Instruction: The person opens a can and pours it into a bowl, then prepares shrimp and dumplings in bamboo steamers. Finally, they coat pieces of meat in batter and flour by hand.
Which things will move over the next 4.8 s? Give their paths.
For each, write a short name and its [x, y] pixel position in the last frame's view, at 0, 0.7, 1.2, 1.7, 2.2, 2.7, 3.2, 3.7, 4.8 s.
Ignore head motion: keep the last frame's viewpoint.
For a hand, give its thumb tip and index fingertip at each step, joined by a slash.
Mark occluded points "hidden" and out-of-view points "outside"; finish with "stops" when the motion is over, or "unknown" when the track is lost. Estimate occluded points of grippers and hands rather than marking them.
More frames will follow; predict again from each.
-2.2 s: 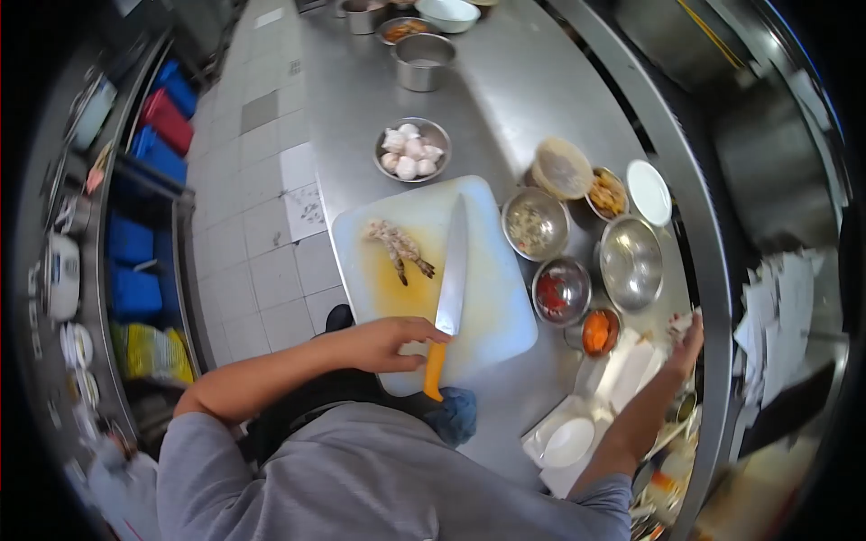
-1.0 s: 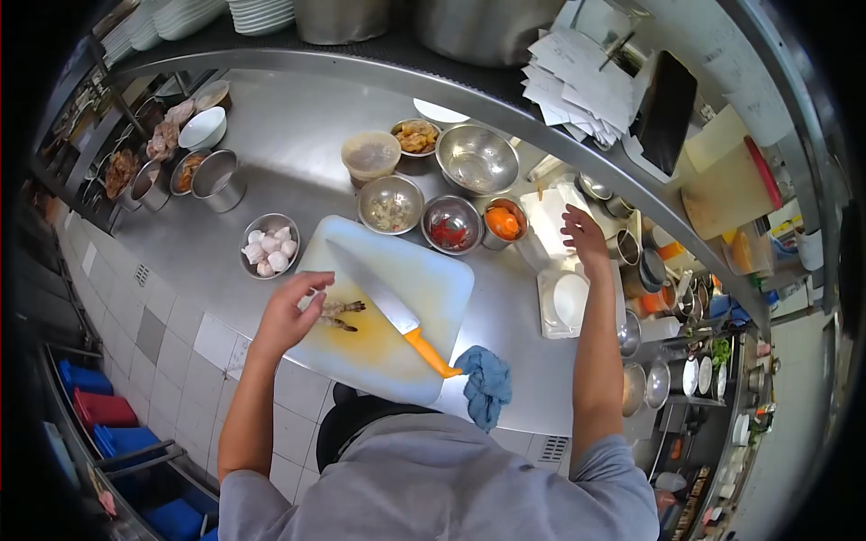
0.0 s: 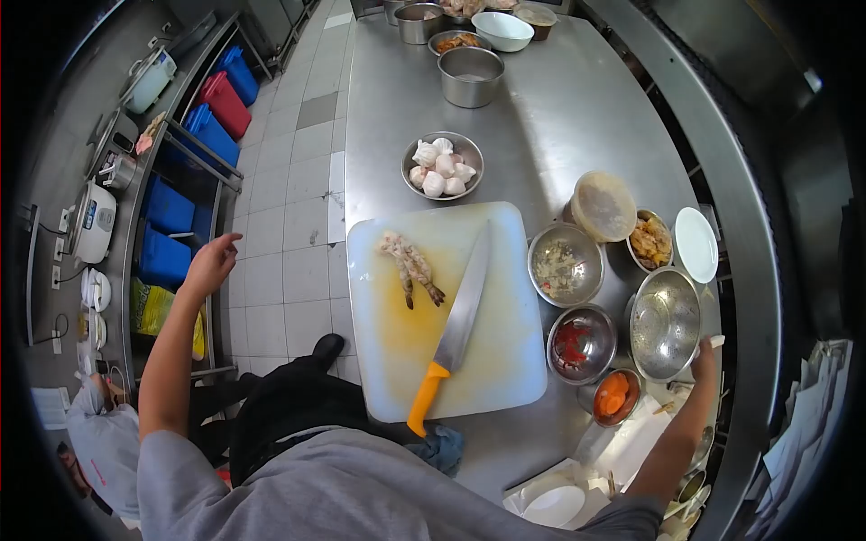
right hand: [692, 352]/[700, 339] [645, 437]/[662, 424] outside [408, 501]/[441, 493] [331, 408]/[389, 390] unknown

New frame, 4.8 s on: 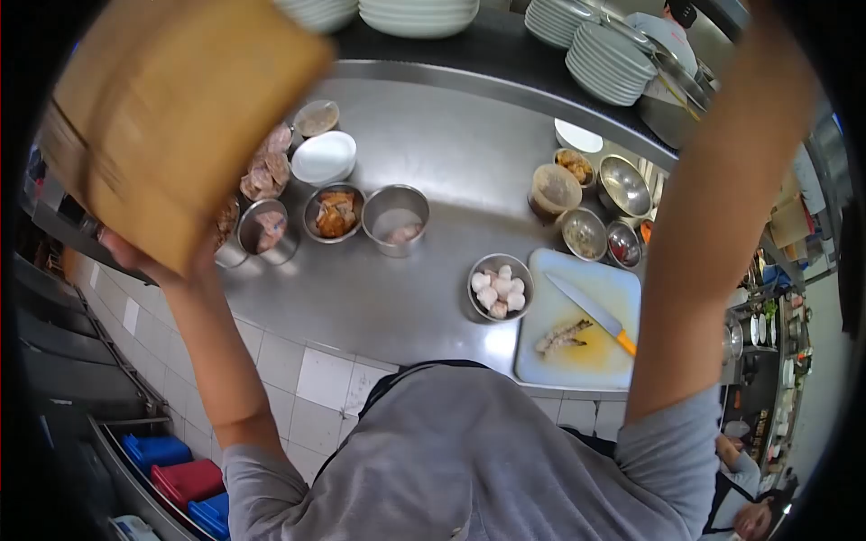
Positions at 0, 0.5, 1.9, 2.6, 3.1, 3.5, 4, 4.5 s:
dark brown bamboo steamer: hidden [425, 294] [441, 271] stops
light bamboo steamer: [210, 115] [357, 324] [424, 336] stops
light bamboo steamer: [95, 149] [384, 341] [382, 303] hidden hidden hidden hidden hidden
left hand: [130, 264]/[152, 185] [354, 366]/[330, 332] [452, 301]/[450, 263] [667, 100]/[659, 87] [673, 104]/[667, 94] [687, 97]/[683, 86] [677, 85]/[672, 78] [761, 127]/[767, 102]

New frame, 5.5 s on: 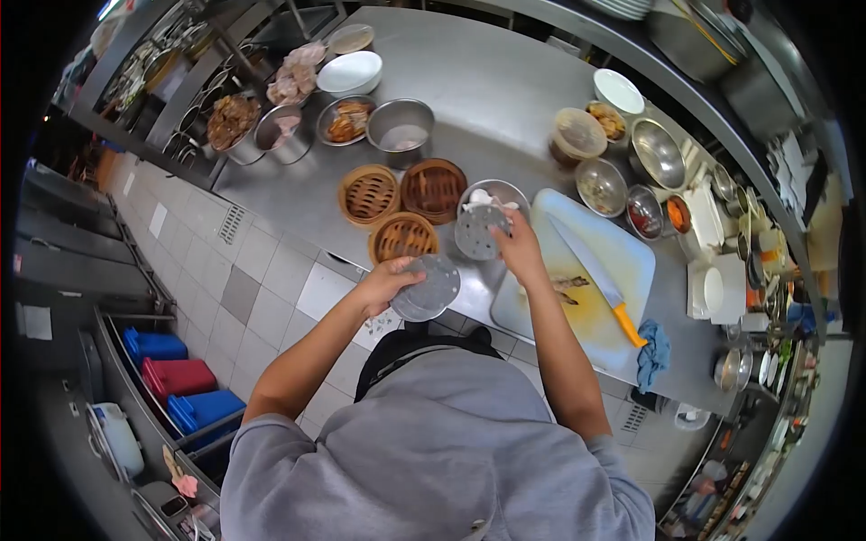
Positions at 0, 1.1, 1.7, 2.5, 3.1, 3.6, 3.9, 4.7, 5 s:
perforated metal steamer liner: [482, 231] [434, 189] stops
perforated metal steamer liner: [425, 287] [369, 196] stops
bunch of carrot slices: hidden hidden hidden hidden hidden [686, 211] [618, 186] [395, 207] [393, 209]
left hand: [423, 276]/[432, 267] [347, 232]/[351, 230] [409, 221]/[414, 208] [476, 228]/[487, 209] [440, 250]/[445, 229] [455, 245]/[461, 229] [481, 208]/[500, 221] [395, 189]/[401, 186] [403, 198]/[406, 197]
right hand: [493, 227]/[500, 211] [423, 280]/[429, 260] [709, 89]/[705, 68] [678, 219]/[681, 218] [669, 208]/[670, 206] [690, 204]/[692, 204] [618, 188]/[622, 179] [434, 180]/[434, 178] [423, 176]/[426, 174]

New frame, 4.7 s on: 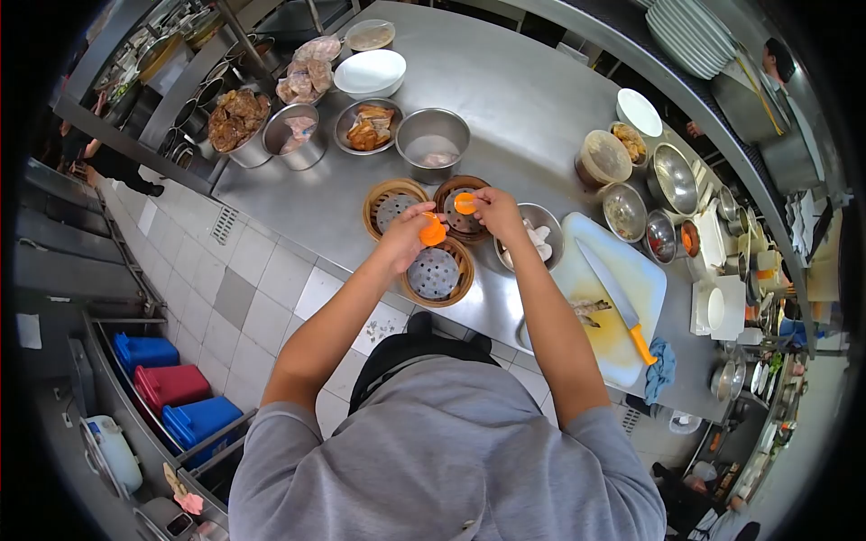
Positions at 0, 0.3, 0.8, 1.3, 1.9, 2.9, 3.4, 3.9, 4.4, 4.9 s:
bunch of carrot slices: [433, 231] [430, 233] [435, 233] [443, 224] [414, 244] hidden hidden hidden hidden hidden
round carrot slice: hidden hidden [459, 219] [462, 225] [481, 211] [481, 211] [481, 211] hidden hidden hidden
round carrot slice: hidden hidden hidden hidden [423, 222] [462, 225] stops
white dumpling: hidden hidden hidden hidden hidden hidden hidden [477, 206] [466, 197] [461, 194]
white dumpling: hidden hidden hidden hidden hidden hidden hidden [521, 218] [483, 210] [483, 213]
left hand: [435, 213]/[438, 209] [442, 222]/[443, 221] [446, 216]/[447, 218] [459, 203]/[457, 207] [421, 231]/[422, 218] [427, 278]/[437, 242] [498, 257]/[505, 235] [479, 222]/[477, 196] [464, 199]/[475, 188] [530, 269]/[533, 253]
right hand: [471, 202]/[469, 199] [460, 197]/[462, 195] [461, 215]/[461, 212] [469, 200]/[468, 197] [427, 224]/[432, 220] [446, 254]/[452, 245] [531, 250]/[533, 232] [521, 230]/[527, 211] [494, 218]/[493, 203] [548, 245]/[540, 233]

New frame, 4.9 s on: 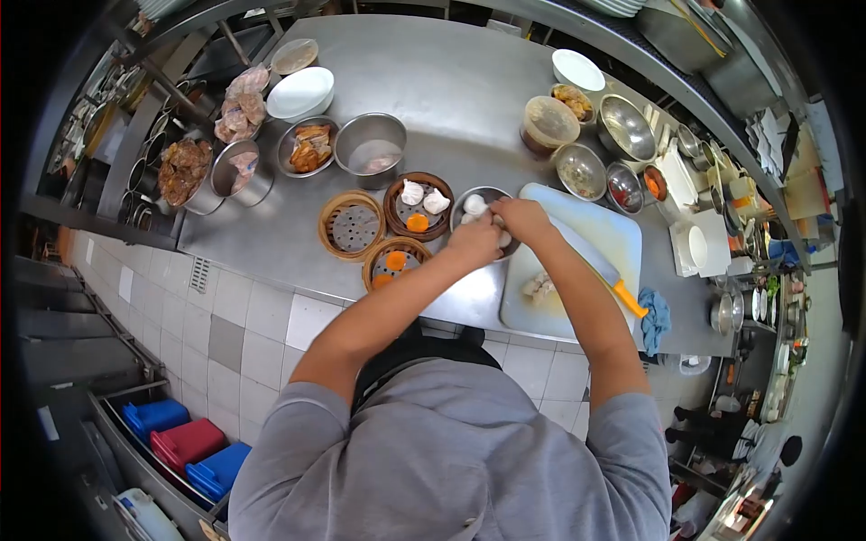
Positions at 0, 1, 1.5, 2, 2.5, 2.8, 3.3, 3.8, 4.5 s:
round carrot slice: hidden hidden hidden hidden hidden [399, 284] [516, 258] [661, 221] hidden
white dumpling: hidden [426, 287] [392, 248] [401, 254] [394, 257] stops
left hand: [494, 250]/[493, 234] [421, 278]/[424, 269] [373, 264]/[370, 255] [386, 291]/[383, 275] [396, 290]/[384, 287] [391, 289]/[386, 289] [388, 285]/[382, 279] [386, 279]/[383, 272] [393, 299]/[400, 283]
right hand: [508, 222]/[497, 212] [415, 213]/[409, 210] [393, 253]/[389, 237] [404, 266]/[394, 247] [395, 278]/[388, 268] [401, 282]/[394, 272] [523, 257]/[517, 247] [666, 223]/[664, 221] [535, 221]/[528, 203]

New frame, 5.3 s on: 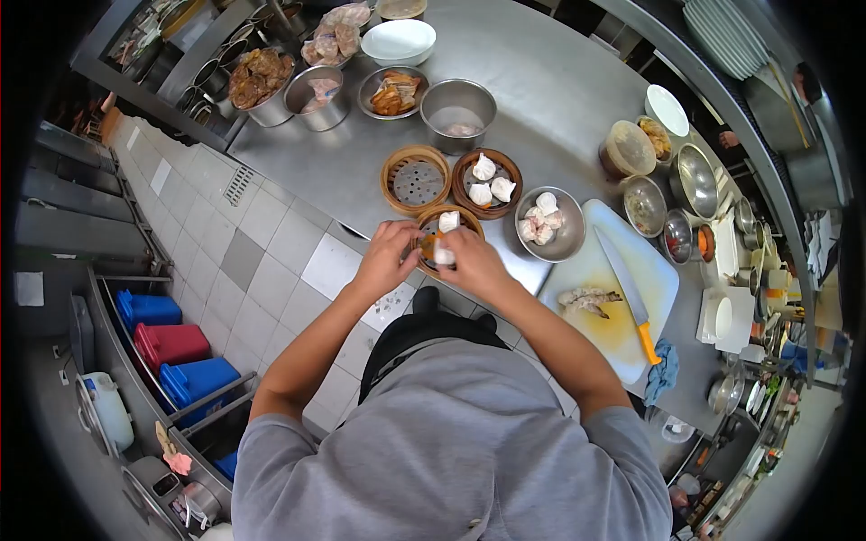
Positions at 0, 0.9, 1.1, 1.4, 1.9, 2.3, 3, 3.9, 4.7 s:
white dumpling: hidden [536, 209] [528, 212] [452, 254] hidden hidden [465, 243] [465, 243] hidden
pink meat dumpling: hidden hidden hidden hidden hidden hidden [460, 178] [423, 166] [423, 166]
left hand: [416, 253]/[420, 237] [451, 248]/[454, 214] [451, 243]/[459, 213] [448, 238]/[458, 219] [527, 225]/[539, 210] [539, 228]/[537, 218] [406, 186]/[407, 163] [396, 188]/[398, 147] [505, 237]/[519, 220]
right hand: [447, 264]/[449, 245] [533, 214]/[551, 202] [519, 226]/[533, 207] [459, 267]/[463, 245] [538, 231]/[549, 214] [537, 247]/[548, 223] [457, 186]/[463, 167] [517, 187]/[519, 171] [553, 249]/[553, 231]

